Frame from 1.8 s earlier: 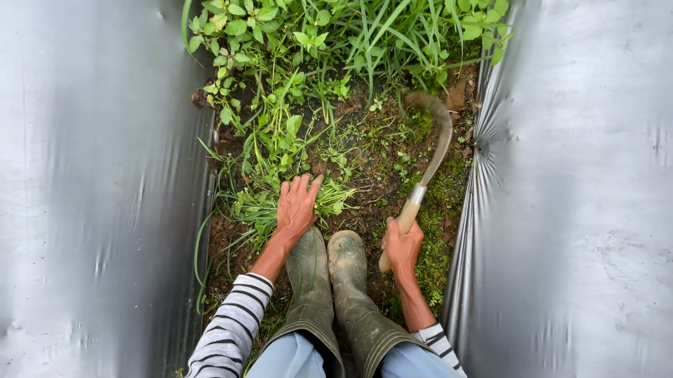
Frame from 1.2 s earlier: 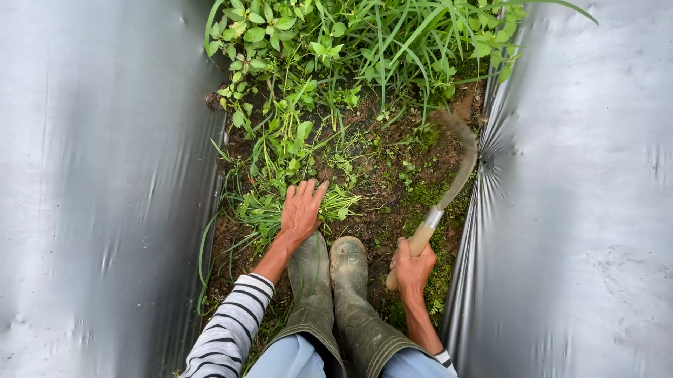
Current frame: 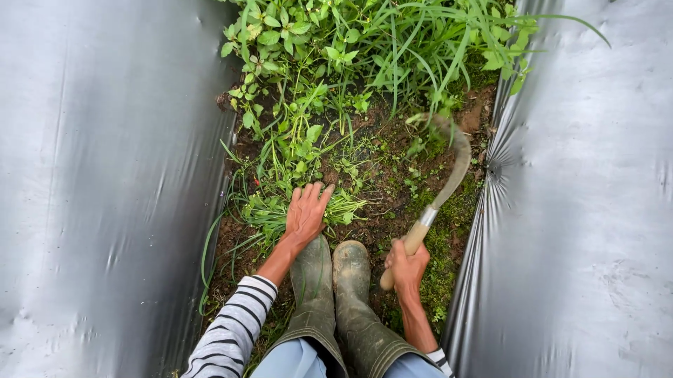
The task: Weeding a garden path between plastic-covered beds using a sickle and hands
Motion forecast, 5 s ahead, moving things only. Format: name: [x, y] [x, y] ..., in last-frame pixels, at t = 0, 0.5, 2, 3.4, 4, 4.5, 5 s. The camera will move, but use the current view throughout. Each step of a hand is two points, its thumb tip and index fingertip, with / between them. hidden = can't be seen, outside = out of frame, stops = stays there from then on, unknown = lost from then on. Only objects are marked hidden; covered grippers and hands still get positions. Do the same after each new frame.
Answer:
sickle with wooden handle: [435, 205] [445, 197] [453, 229] [396, 204] [424, 189] [378, 196] [410, 196]
bunch of cut green weeds: [305, 209] [304, 209] [377, 194] [286, 198] [308, 210] [309, 209] [308, 178]
left hand: [320, 224]/[330, 189] [319, 223]/[329, 189] [391, 194]/[414, 174] [299, 204]/[307, 185] [316, 213]/[334, 193] [318, 216]/[338, 183] [315, 194]/[325, 155]
right hand: [393, 238]/[394, 239] [400, 231]/[401, 233] [414, 264]/[414, 271] [382, 247]/[385, 253] [388, 228]/[390, 231] [375, 236]/[378, 238] [392, 239]/[396, 243]

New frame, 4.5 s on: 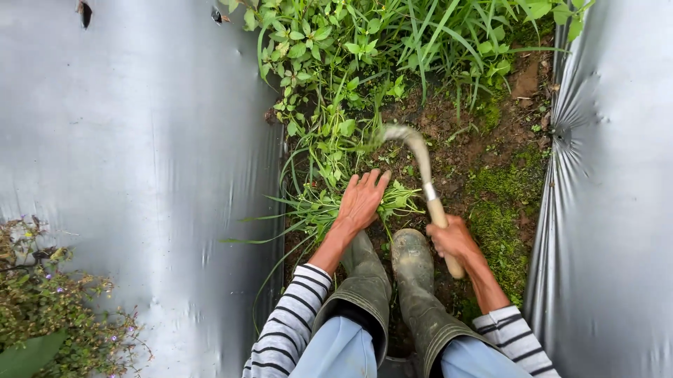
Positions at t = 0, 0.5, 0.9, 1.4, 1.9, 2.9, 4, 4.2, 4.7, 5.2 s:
sickle with wooden handle: [427, 182] [459, 177] [413, 188] [437, 156] [459, 147] [452, 149] [434, 144] [420, 152] [436, 141] [406, 161]
bunch of cut green weeds: [360, 203] [355, 173] [335, 195] [330, 203] [335, 217] [336, 215] [337, 220] stops
left hand: [370, 209]/[384, 174] [364, 188]/[369, 148] [346, 212]/[339, 180] [334, 219]/[337, 191] [339, 232]/[344, 203] stops
right hand: [428, 223]/[432, 224] [444, 224]/[449, 228] [431, 232]/[433, 228] [428, 207]/[432, 203] [429, 195]/[432, 194] [422, 193]/[424, 195] [413, 197]/[417, 197] [411, 202]/[415, 202] [412, 193]/[415, 193] [410, 207]/[413, 208]

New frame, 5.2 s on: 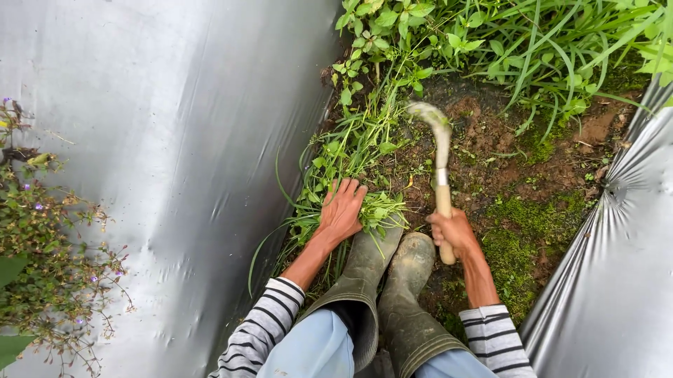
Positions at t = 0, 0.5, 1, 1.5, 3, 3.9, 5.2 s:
sickle with wooden handle: [442, 167] [458, 162] [483, 156] [432, 165] [416, 164] [423, 187] [474, 184]
right hand: [431, 213]/[433, 215] [434, 210]/[437, 211] [436, 198]/[439, 199] [429, 199]/[431, 210] [411, 201]/[409, 206] [429, 232]/[428, 232] [446, 226]/[444, 229]

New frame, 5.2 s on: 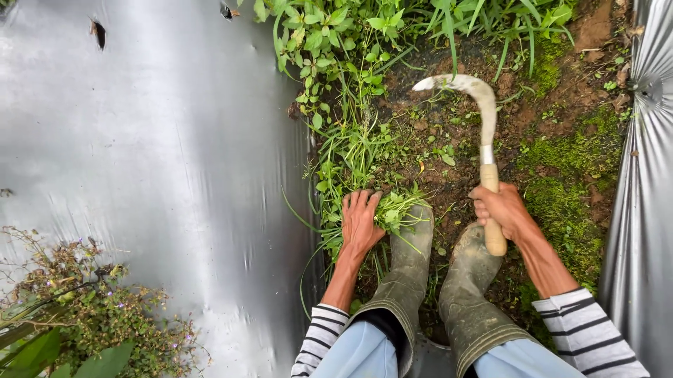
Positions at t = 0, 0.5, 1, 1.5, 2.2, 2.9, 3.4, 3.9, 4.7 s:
sickle with wooden handle: [486, 145] [446, 194] [484, 136] [427, 165] [448, 133] [476, 116] [422, 141] [465, 118] [431, 133]
bunch of cut green weeds: [369, 211] [382, 184] [363, 203] [361, 206] stops
left hand: [371, 229]/[380, 197] [390, 195]/[412, 147] [372, 218]/[370, 191] [371, 222]/[365, 194] stops
right hand: [473, 200]/[474, 202] [467, 239]/[470, 240] [461, 189]/[465, 189] [445, 202]/[447, 200] [436, 182]/[437, 179] [432, 163]/[436, 161] [422, 185]/[424, 182] [426, 168]/[429, 163] [426, 184]/[427, 181]

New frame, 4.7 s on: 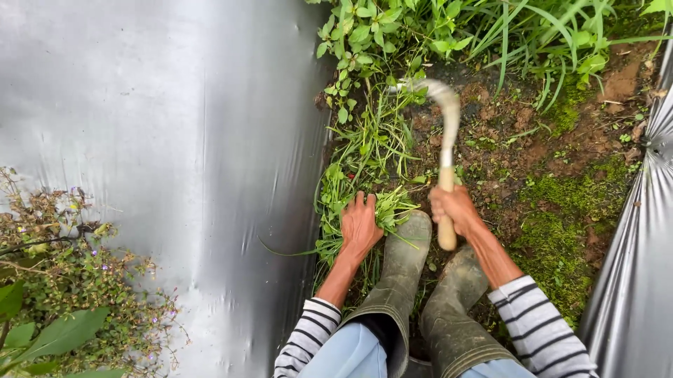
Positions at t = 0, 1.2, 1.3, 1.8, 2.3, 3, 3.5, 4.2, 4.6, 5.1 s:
sickle with wooden handle: [447, 148] [429, 169] [462, 152] [459, 143] [426, 172] [423, 205] [444, 201] [448, 200] [454, 176] [467, 155]
bunch of cut green weeds: [365, 209] [366, 206] [366, 209] [365, 209] [364, 210] [368, 193] [371, 182] [366, 210] [364, 220] [364, 220]
left hand: [372, 227]/[370, 198] [372, 227]/[372, 198] [374, 228]/[373, 198] [375, 229]/[371, 198] [377, 229]/[370, 197] [377, 209]/[384, 163] [384, 190]/[369, 156] [363, 230]/[372, 207] [364, 241]/[368, 212] [366, 241]/[372, 211]
right hand: [432, 196]/[433, 194] [439, 214]/[440, 213] [445, 199]/[446, 197] [434, 192]/[435, 191] [438, 212]/[440, 212] [437, 252]/[440, 250] [463, 260]/[472, 255] [450, 252]/[456, 245] [449, 227]/[450, 226] [452, 203]/[457, 202]

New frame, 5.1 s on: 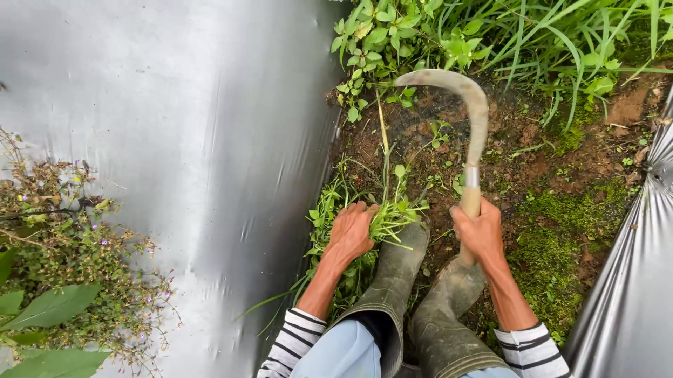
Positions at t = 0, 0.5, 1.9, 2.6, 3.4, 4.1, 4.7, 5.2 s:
sickle with wooden handle: [472, 164] [466, 208] [417, 156] [413, 156] [445, 152] [454, 155] [433, 173] [440, 175]
left hand: [365, 240]/[374, 212] [367, 237]/[381, 215] [375, 239]/[359, 191] [370, 234]/[360, 190] [373, 232]/[361, 190] [374, 233]/[361, 191] [381, 224]/[360, 174] [369, 124]/[355, 132]
right hand: [454, 210]/[458, 209] [463, 258]/[471, 246] [409, 201]/[412, 202] [406, 203]/[407, 201] [414, 202]/[414, 199] [414, 202]/[416, 198] [411, 222]/[412, 219] [415, 225]/[420, 220]

